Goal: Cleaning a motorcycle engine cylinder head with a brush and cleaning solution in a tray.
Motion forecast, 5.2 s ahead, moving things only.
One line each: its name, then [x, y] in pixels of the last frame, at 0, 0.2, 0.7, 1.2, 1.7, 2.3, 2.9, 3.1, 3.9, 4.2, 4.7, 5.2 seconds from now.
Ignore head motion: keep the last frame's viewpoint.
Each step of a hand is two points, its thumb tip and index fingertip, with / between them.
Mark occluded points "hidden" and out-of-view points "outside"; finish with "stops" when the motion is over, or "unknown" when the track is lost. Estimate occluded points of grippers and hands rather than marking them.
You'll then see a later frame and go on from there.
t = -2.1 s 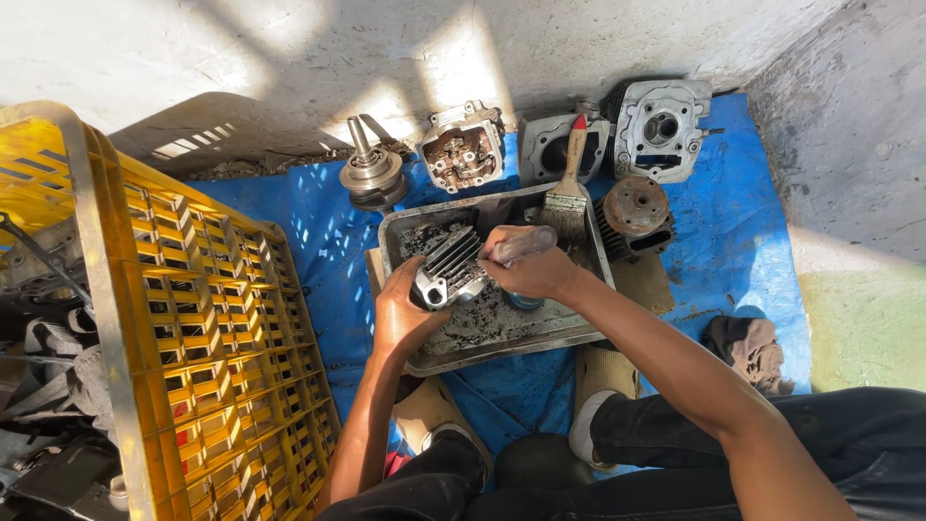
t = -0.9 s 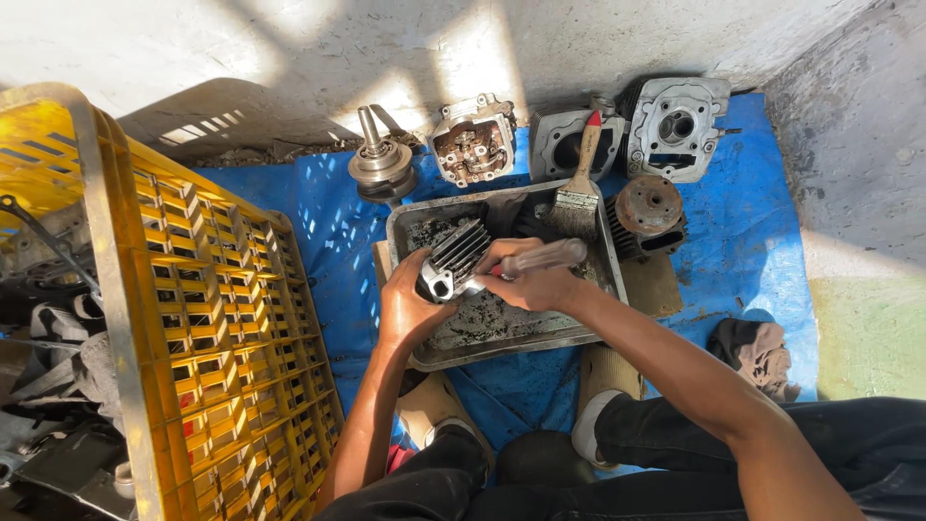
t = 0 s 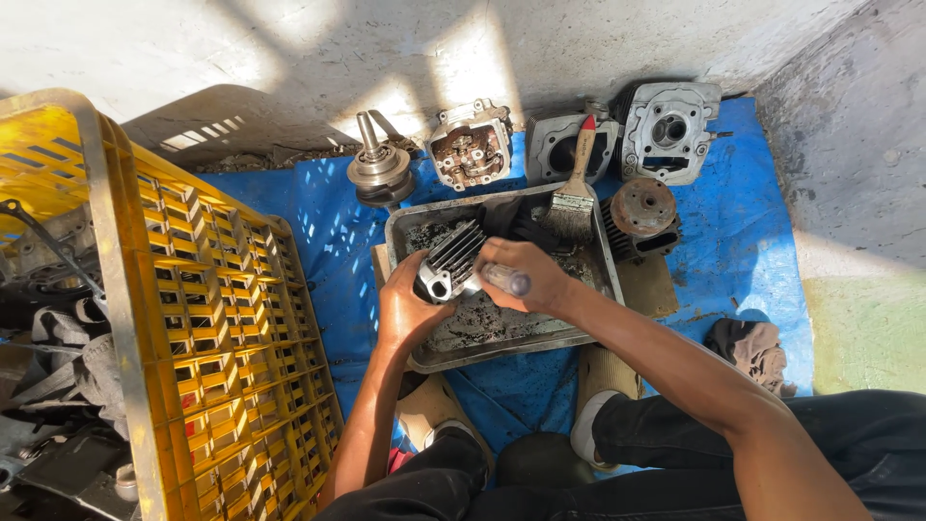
screwdriver with clear and red handle: [499, 276] [528, 247] [524, 265] [524, 278] [532, 254] [575, 219] [540, 234] [526, 259] [536, 248] [556, 235] [564, 228] [539, 265]
left hand: [454, 300]/[425, 250] [456, 299]/[426, 250] [455, 305]/[430, 251] [455, 299]/[425, 249] [454, 300]/[428, 250] [451, 311]/[428, 254] [452, 319]/[428, 261] stops
right hand: [481, 284]/[481, 277] [481, 274]/[485, 268] [491, 276]/[496, 273] [490, 280]/[491, 272] [489, 271]/[502, 269] [516, 245]/[525, 244] [492, 276]/[497, 272] [487, 285]/[504, 282] [488, 282]/[493, 276] [504, 265]/[515, 265] [515, 262]/[521, 256] [483, 289]/[490, 287]

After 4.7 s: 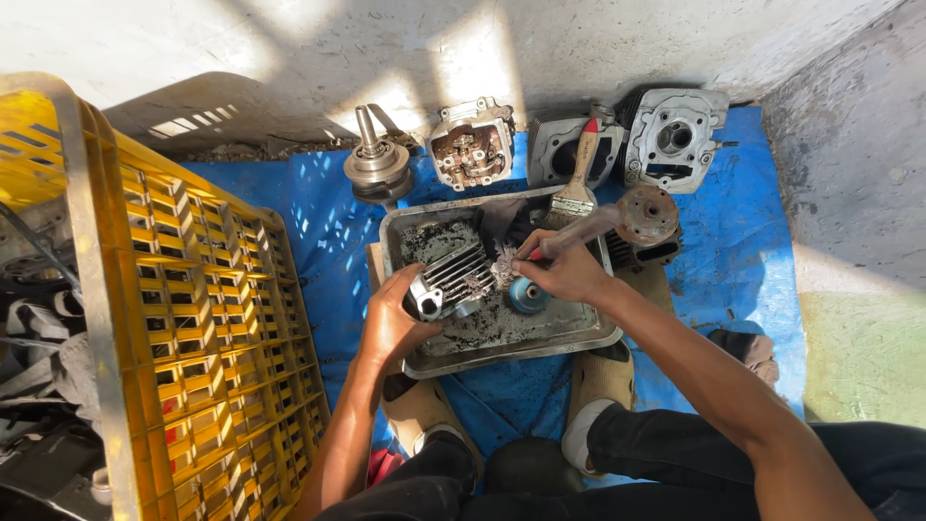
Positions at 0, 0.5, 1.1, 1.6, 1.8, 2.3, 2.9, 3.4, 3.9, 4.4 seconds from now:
screwdriver with clear and red handle: [567, 236] [541, 273] [520, 293] [524, 280] [509, 288] [513, 302] [513, 240] [524, 269] [522, 245] [495, 276]
right hand: [516, 268]/[522, 263] [483, 296]/[490, 294] [467, 303]/[475, 298] [471, 305]/[487, 305] [464, 301]/[470, 295] [473, 304]/[480, 298] [471, 289]/[471, 274] [468, 296]/[460, 292] [476, 281]/[480, 272] [470, 293]/[470, 287]

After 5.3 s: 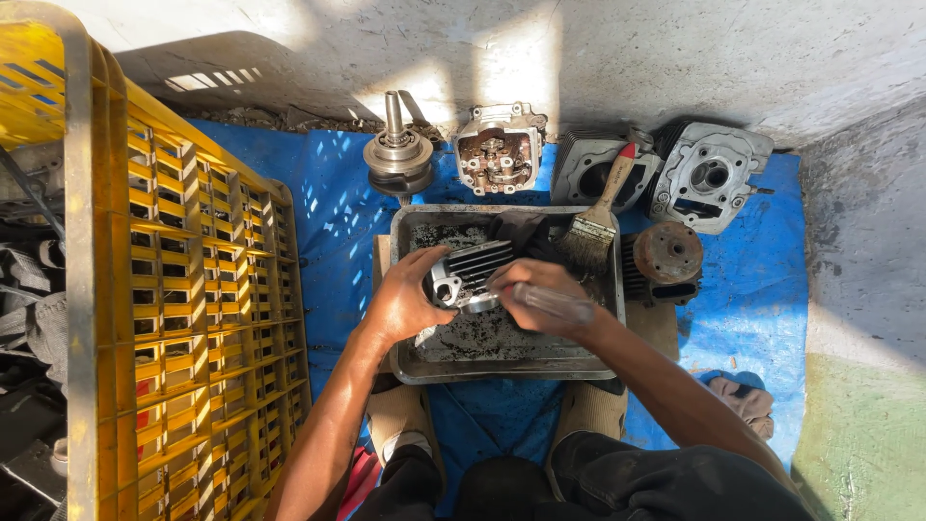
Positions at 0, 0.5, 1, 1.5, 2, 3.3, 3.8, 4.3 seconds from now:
screwdriver with clear and red handle: [544, 301] [540, 266] [549, 278] [543, 310] [505, 271] [544, 305] [523, 290] [528, 301]
right hand: [497, 299]/[498, 291] [500, 287]/[508, 286] [502, 295]/[515, 296] [484, 312]/[488, 303] [476, 301]/[481, 295] [490, 306]/[492, 298] [480, 306]/[475, 300] [477, 311]/[484, 306]

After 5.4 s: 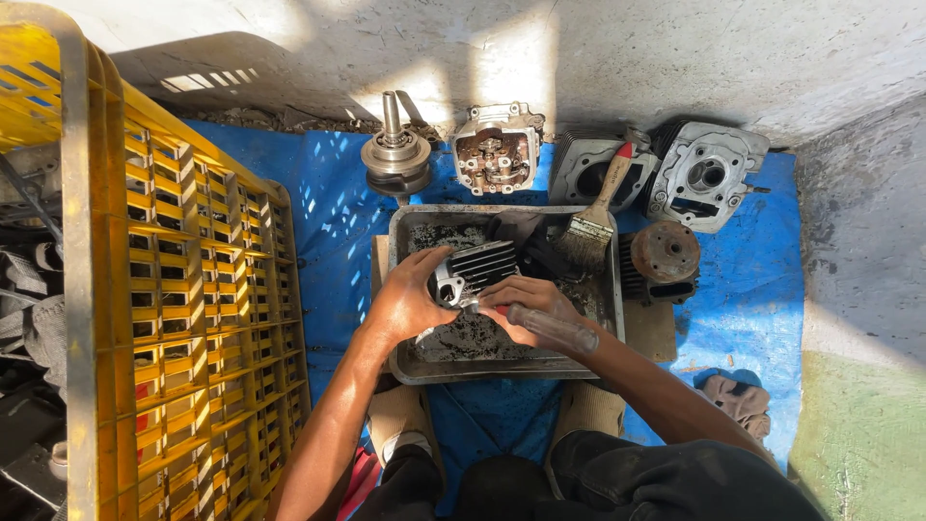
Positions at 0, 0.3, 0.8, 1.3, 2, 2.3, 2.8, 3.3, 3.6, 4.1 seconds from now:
screwdriver with clear and red handle: [544, 326] [536, 326] [539, 296] [541, 271] [545, 290] [562, 292] [559, 299] [557, 303] [559, 281] [558, 260]
right hand: [486, 320]/[483, 307] [504, 310]/[499, 296] [500, 297]/[500, 293] [501, 298]/[515, 298] [486, 303]/[488, 297] [494, 294]/[500, 287] [496, 294]/[499, 283] [496, 299]/[494, 285] [500, 282]/[508, 276] [496, 282]/[500, 276]

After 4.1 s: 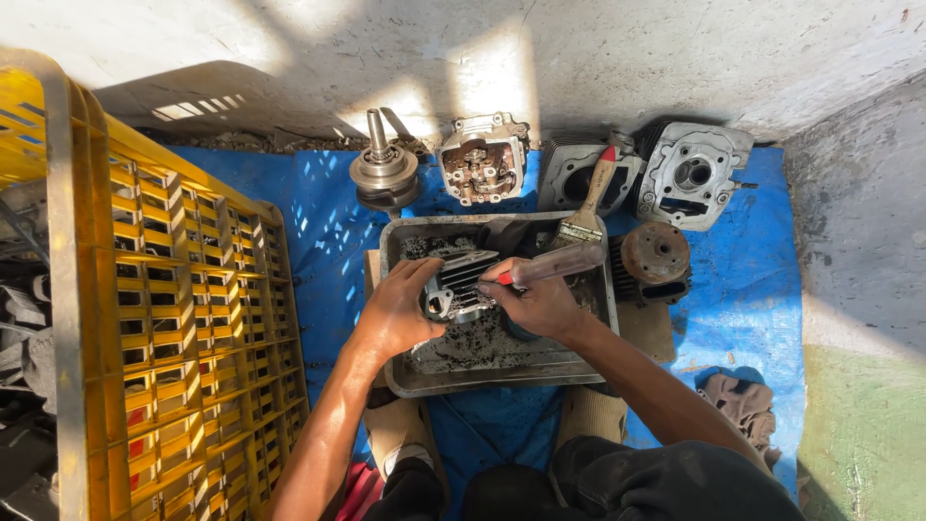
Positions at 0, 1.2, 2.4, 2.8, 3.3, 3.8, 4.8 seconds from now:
screwdriver with clear and red handle: [546, 268] [597, 252] [537, 271] [539, 277] [522, 255] [543, 263] [546, 263]
right hand: [484, 293]/[489, 286] [529, 273]/[532, 264] [489, 301]/[489, 294] [490, 303]/[492, 296] [487, 301]/[489, 294] [494, 291]/[500, 285] [496, 293]/[499, 286]

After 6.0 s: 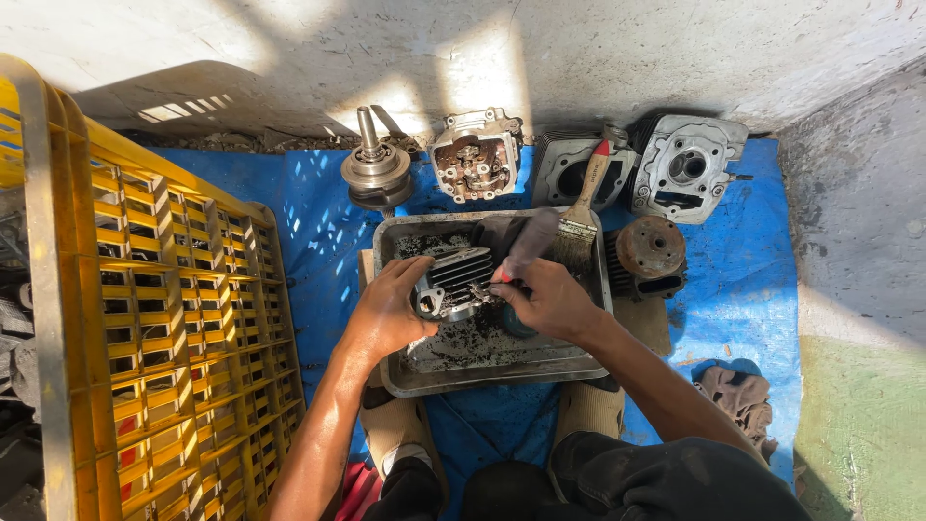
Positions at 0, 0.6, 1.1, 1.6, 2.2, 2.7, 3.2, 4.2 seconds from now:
screwdriver with clear and red handle: [524, 247] [551, 261] [536, 273] [538, 268] [532, 284] [533, 275] [513, 256] [548, 278]
right hand: [496, 292]/[497, 280] [511, 287]/[512, 284] [490, 300]/[498, 296] [490, 301]/[491, 294] [490, 308]/[495, 305] [492, 297]/[492, 291] [501, 300]/[499, 290] [502, 300]/[504, 295]

